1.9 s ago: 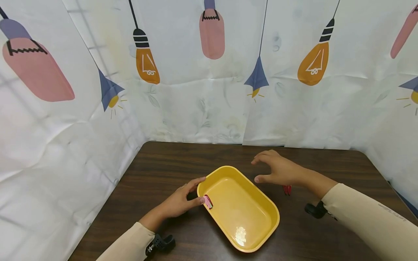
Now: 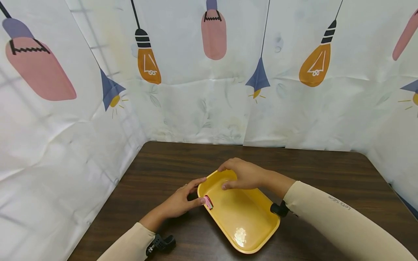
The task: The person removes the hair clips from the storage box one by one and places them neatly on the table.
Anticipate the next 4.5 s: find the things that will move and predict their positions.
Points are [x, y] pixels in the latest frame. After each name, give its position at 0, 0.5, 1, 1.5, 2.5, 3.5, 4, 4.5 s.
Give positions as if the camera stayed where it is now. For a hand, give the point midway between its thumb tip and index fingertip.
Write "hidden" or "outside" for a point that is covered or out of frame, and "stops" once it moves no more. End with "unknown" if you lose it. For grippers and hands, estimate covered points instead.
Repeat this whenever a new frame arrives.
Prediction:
right hand: [214, 181] [207, 190] [203, 198] [200, 204] stops

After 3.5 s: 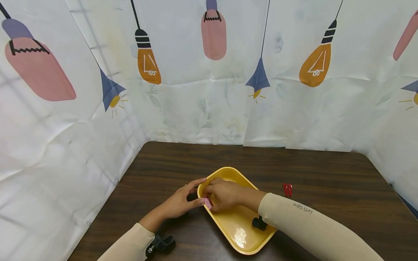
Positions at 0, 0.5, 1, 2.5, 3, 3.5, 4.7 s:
pink hair clip: [208, 203] [209, 202] [210, 202] [211, 195] [220, 188] [225, 183] [245, 174]
right hand: [201, 206] [202, 206] [202, 206] [205, 199] [213, 193] [218, 188] [239, 179]

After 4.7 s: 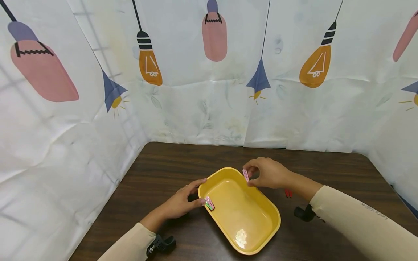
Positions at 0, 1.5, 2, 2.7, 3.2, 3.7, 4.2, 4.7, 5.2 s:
pink hair clip: [246, 175] [284, 179] [292, 184] [295, 189] [295, 190] stops
right hand: [239, 179] [279, 183] [286, 188] [290, 193] [290, 194] [290, 195] [291, 187] [283, 179] [271, 175]

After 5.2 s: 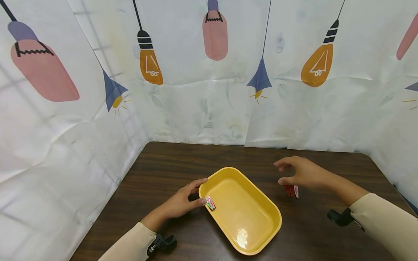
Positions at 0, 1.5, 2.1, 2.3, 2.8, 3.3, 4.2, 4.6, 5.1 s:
right hand: [272, 175] [240, 176] [229, 179] [226, 181] [218, 183] [212, 188] [205, 201] [204, 204] [203, 206]

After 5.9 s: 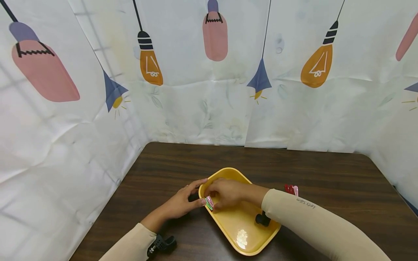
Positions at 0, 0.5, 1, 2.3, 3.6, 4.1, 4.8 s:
pink hair clip: [210, 202] [214, 193] [222, 186] [256, 175] [289, 181] [300, 187] [301, 191]
right hand: [203, 207] [207, 198] [214, 189] [248, 179] [283, 184] [293, 189] [294, 195]

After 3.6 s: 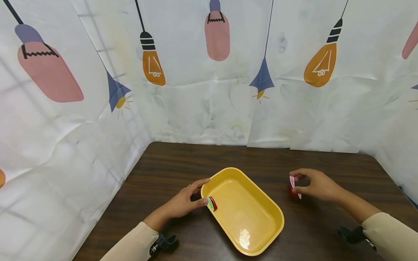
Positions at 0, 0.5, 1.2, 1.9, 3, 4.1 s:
pink hair clip: [292, 181] [303, 187] [304, 192] stops
right hand: [286, 184] [296, 190] [297, 195] [297, 189] [272, 170] [241, 172]

